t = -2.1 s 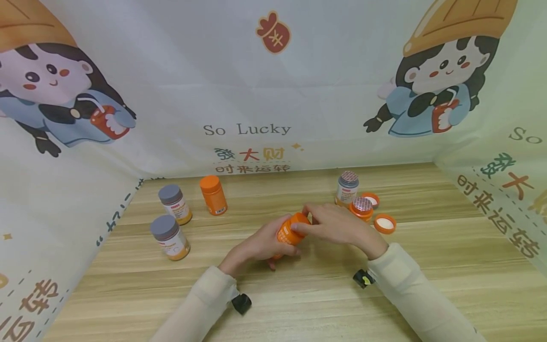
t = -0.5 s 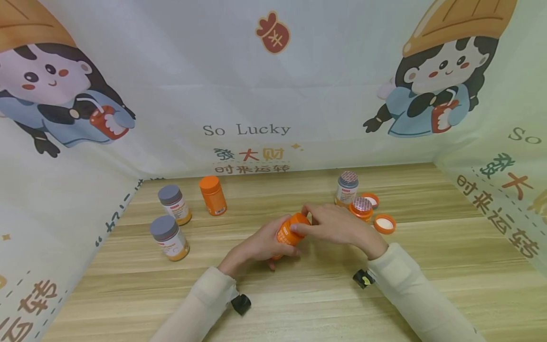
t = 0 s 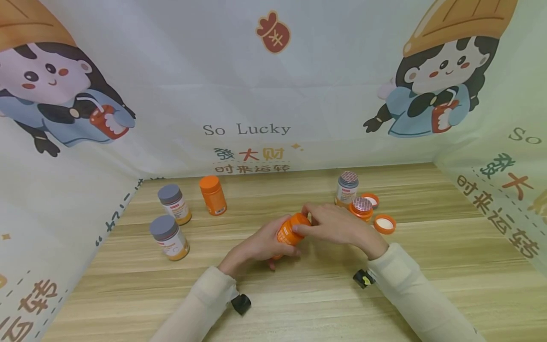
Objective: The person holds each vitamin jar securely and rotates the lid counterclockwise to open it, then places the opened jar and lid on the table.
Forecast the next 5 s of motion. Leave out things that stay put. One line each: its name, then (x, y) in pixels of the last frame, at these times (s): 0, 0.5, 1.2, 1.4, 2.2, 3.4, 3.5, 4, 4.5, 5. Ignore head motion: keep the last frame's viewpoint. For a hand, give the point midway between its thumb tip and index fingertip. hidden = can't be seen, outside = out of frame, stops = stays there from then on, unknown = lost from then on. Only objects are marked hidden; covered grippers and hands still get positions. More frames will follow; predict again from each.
orange vitamin jar: (289, 234) (289, 233) (289, 233) (288, 234) (285, 199) (292, 195) stops
orange jar lid: (301, 220) (301, 220) (300, 219) (301, 220) (315, 178) (312, 199) (311, 199) (313, 200) stops
left hand: (293, 236) (293, 236) (293, 235) (294, 235) (285, 192) (263, 197) (256, 200) (211, 214) (176, 208) (206, 190)
right hand: (291, 221) (289, 220) (285, 218) (286, 218) (301, 180) (304, 193) (304, 196) (303, 188) (286, 176) (277, 210)

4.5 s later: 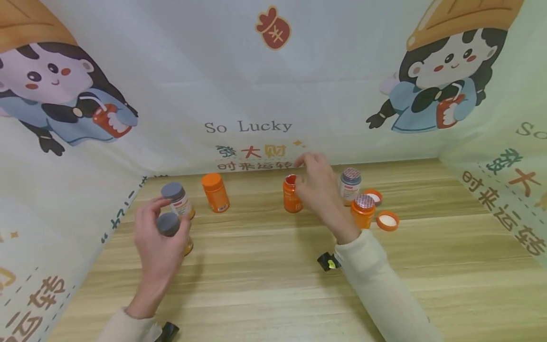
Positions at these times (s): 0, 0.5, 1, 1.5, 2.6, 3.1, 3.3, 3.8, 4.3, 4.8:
orange vitamin jar with lid: (215, 193) (215, 193) (215, 190) (246, 201) (293, 238) stops
left hand: (179, 206) (208, 187) (218, 185) (250, 198) (294, 236) stops
right hand: (288, 174) (278, 208) (275, 216) (284, 207) (292, 221) (290, 223) stops

